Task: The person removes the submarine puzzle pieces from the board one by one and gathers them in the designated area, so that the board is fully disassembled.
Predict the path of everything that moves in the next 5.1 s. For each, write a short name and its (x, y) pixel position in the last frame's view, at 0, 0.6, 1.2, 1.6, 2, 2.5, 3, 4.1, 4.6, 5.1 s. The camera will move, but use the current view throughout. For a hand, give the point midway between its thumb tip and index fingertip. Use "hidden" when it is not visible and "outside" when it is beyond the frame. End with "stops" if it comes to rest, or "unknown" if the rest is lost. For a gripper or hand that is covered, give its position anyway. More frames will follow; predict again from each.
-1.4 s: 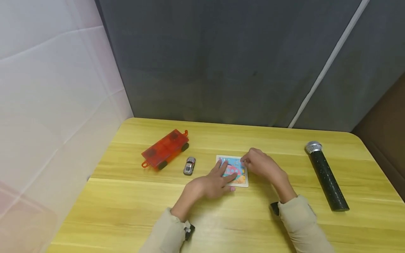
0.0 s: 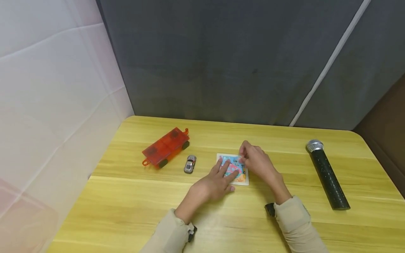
blue corner puzzle piece: (241, 160) (277, 162) (280, 164) stops
blue edge puzzle piece: (232, 160) (232, 160) (232, 160) (232, 160) (232, 160) (232, 160) (232, 159) (270, 162) (265, 162) (266, 163)
right hand: (233, 157) (269, 158) (273, 162) unknown

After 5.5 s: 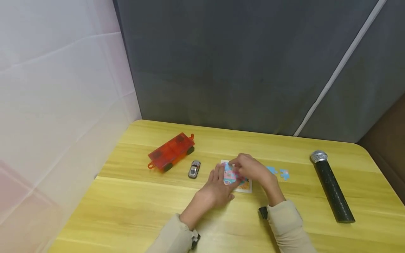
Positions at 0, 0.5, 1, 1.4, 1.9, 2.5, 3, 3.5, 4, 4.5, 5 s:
blue corner puzzle piece with pink spot: (227, 167) (227, 167) (228, 166) (232, 165) (257, 168) (258, 168) hidden hidden hidden hidden (257, 167)
blue and pink edge puzzle piece: (245, 176) (245, 176) (245, 176) (245, 176) (245, 176) (245, 176) (245, 176) (245, 176) (245, 176) (245, 176) (271, 184)
right hand: (224, 166) (222, 165) (220, 162) (226, 162) (247, 164) (250, 163) (238, 172) (237, 175) (237, 174) (238, 172) (262, 180)

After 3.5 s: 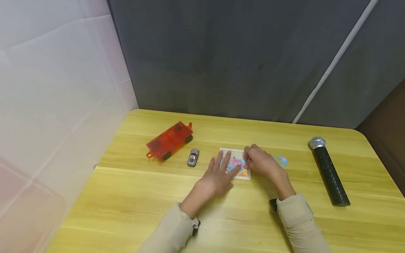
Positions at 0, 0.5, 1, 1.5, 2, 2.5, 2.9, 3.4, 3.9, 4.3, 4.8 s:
blue and pink edge puzzle piece: (242, 164) (242, 164) (244, 164) (269, 172) (284, 173) stops
pink center puzzle piece: (235, 162) (235, 162) (235, 162) (235, 162) (235, 162) (235, 162) (235, 162) (235, 162) (234, 163) (250, 163) (269, 171)
right hand: (235, 164) (236, 163) (236, 161) (261, 168) (278, 171) (257, 163) (229, 160) (230, 162) (230, 160) (244, 159) (264, 166)

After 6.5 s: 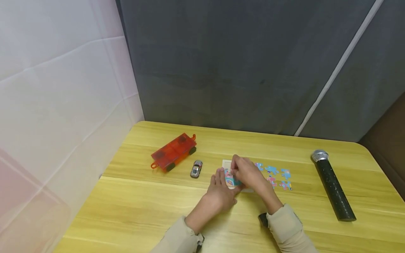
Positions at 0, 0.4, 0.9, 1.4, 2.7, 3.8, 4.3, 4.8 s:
pink and pale blue edge puzzle piece: (228, 174) (229, 173) (262, 179) (259, 178) hidden (259, 178) stops
orange corner puzzle piece: (248, 185) (248, 185) (248, 185) (248, 185) (247, 185) (285, 196) (291, 199) (289, 198)
right hand: (223, 171) (225, 168) (253, 174) (252, 174) (237, 180) (274, 187) (282, 189) unknown

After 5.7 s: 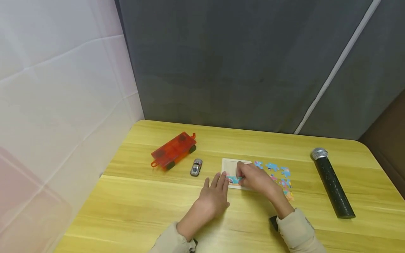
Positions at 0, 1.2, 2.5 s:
turquoise edge puzzle piece: (235, 181) hidden (276, 192)

